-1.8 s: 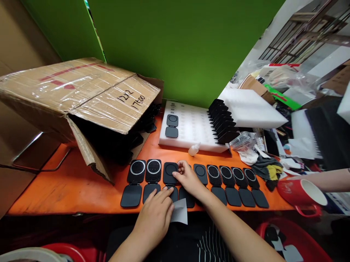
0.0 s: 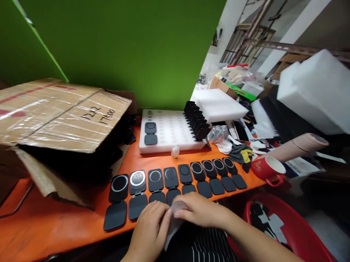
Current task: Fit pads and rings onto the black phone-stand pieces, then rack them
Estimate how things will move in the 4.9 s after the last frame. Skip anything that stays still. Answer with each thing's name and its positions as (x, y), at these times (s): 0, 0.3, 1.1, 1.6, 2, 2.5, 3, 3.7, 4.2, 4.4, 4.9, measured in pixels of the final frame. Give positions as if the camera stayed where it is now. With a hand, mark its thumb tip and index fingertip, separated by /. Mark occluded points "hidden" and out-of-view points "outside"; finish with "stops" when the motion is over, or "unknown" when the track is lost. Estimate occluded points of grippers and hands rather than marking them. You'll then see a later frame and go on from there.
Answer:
black square pad: hidden hidden hidden (198, 176) (189, 198) (196, 176) (159, 188) (135, 183) stops
black square pad: hidden hidden hidden (192, 195) (190, 217) (183, 241) hidden hidden hidden hidden hidden
white backing sheet: (175, 219) (247, 219) hidden hidden hidden hidden hidden hidden hidden hidden hidden
white backing sheet: hidden hidden hidden (194, 186) (185, 201) (188, 224) (160, 226) (157, 221) stops
left hand: (171, 211)/(173, 217) (187, 209)/(187, 207) unknown
right hand: (178, 209)/(175, 208) (249, 213)/(244, 215) (215, 149)/(209, 143) (202, 208)/(196, 194) (192, 196)/(186, 199) (204, 180)/(200, 185) (165, 189)/(167, 191) (141, 185)/(144, 185) (141, 185)/(144, 185) (141, 185)/(144, 185) (139, 177)/(147, 173)

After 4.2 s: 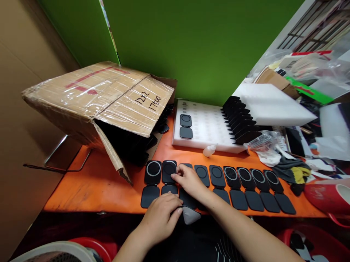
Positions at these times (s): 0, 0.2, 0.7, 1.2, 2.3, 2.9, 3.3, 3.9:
black square pad: hidden hidden hidden (178, 219) (152, 173) stops
white backing sheet: (190, 215) (190, 215) (190, 217) (185, 192) (171, 206) stops
left hand: (180, 209)/(187, 209) (180, 209)/(187, 208) (181, 209)/(187, 209) (175, 200)/(177, 205) (161, 204)/(163, 212) stops
right hand: (173, 176)/(176, 177) (173, 175)/(176, 176) (171, 167)/(178, 165) (181, 207)/(175, 205) (157, 172)/(159, 167) (157, 172)/(159, 167) (157, 171)/(158, 167) (157, 173)/(154, 169)

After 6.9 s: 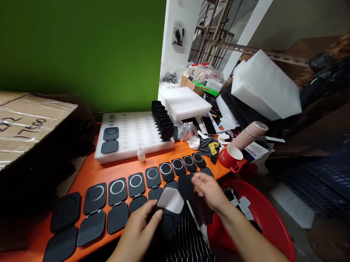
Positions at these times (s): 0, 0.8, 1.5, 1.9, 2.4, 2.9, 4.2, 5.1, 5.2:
black square pad: (186, 187) (175, 169) (168, 170) stops
black square pad: (167, 222) hidden hidden hidden hidden hidden (163, 192) stops
white backing sheet: (170, 203) (181, 199) (180, 196) (179, 196) (179, 196) (180, 195) (155, 180) (153, 192) (152, 190)
left hand: (162, 209)/(165, 204) (173, 198)/(175, 199) (172, 198)/(175, 197) (172, 198)/(175, 197) (172, 198)/(175, 197) (171, 198)/(175, 197) (156, 188)/(158, 189) (164, 196)/(162, 194) (162, 195)/(162, 193)
right hand: (193, 176)/(194, 186) (180, 169)/(179, 163) (172, 167)/(174, 168) (171, 167)/(172, 168) (170, 167)/(172, 169) (170, 167)/(172, 169) (168, 189)/(165, 189) (168, 198)/(160, 204) (167, 196)/(159, 200)

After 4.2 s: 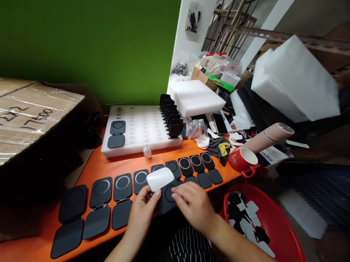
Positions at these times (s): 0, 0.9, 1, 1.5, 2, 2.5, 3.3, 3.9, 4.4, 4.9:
black square pad: (170, 195) (169, 197) (169, 197) (182, 171) (183, 179) (187, 165) stops
white backing sheet: (161, 181) (159, 194) (159, 192) (162, 212) (174, 209) (203, 197) (200, 196) (200, 196) (199, 195) (207, 201)
left hand: (163, 190)/(164, 190) (171, 201)/(169, 197) (169, 200)/(168, 195) (150, 209)/(159, 202) (164, 206)/(174, 199) (196, 200)/(197, 195) (193, 197)/(196, 189) (193, 197)/(196, 189) (193, 196)/(196, 189) (199, 204)/(205, 200)
right hand: (176, 193)/(172, 193) (174, 202)/(166, 207) (174, 200)/(165, 203) (191, 177)/(186, 173) (188, 178)/(190, 181) (193, 167)/(194, 168) (191, 166)/(193, 168) (191, 166)/(192, 168) (189, 166)/(191, 169) (210, 201)/(208, 201)

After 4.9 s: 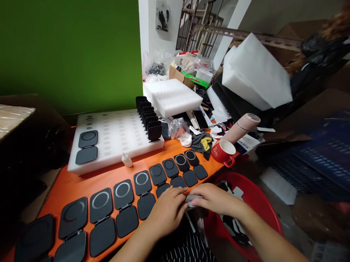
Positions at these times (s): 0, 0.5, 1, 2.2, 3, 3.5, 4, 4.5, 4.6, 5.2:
black square pad: hidden hidden hidden (156, 192) (191, 170) (187, 191) (183, 161) stops
black square pad: hidden hidden hidden (165, 207) (156, 219) hidden hidden hidden hidden hidden
white backing sheet: hidden hidden hidden (160, 201) (167, 203) (192, 213) hidden hidden hidden hidden
left hand: (185, 205)/(190, 199) (163, 203)/(166, 194) (158, 213)/(163, 203) (161, 195)/(161, 185) (157, 208)/(160, 202) (174, 215)/(178, 213) (196, 197)/(199, 196) (193, 195)/(196, 193) (193, 194)/(196, 192) (193, 193)/(197, 190)
right hand: (195, 199)/(193, 200) (197, 209)/(197, 208) (167, 139)/(163, 134) (160, 188)/(154, 187) (197, 164)/(193, 171) (188, 186)/(191, 187) (187, 159)/(189, 160) stops

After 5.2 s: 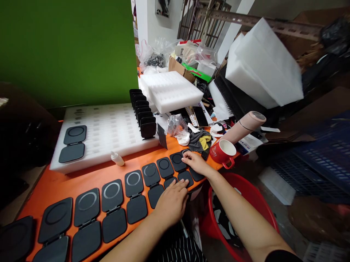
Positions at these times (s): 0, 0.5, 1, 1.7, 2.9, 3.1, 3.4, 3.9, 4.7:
black square pad: hidden hidden hidden hidden (185, 201) (185, 204) (189, 198) (198, 155) (189, 156)
white backing sheet: hidden hidden hidden hidden (183, 199) (184, 202) (187, 185) hidden hidden
left hand: (187, 196)/(191, 192) (187, 196)/(191, 193) (186, 196)/(191, 192) (186, 196)/(191, 192) (178, 182)/(183, 193) (179, 182)/(181, 198) (184, 185)/(187, 196) (204, 206)/(198, 202) (200, 193)/(198, 175)
right hand: (182, 159)/(184, 160) (183, 159)/(185, 160) (182, 159)/(184, 160) (181, 158)/(183, 160) (183, 187)/(178, 189) (183, 192)/(179, 192) (199, 189)/(194, 190) (203, 157)/(206, 151) (192, 154)/(192, 149)

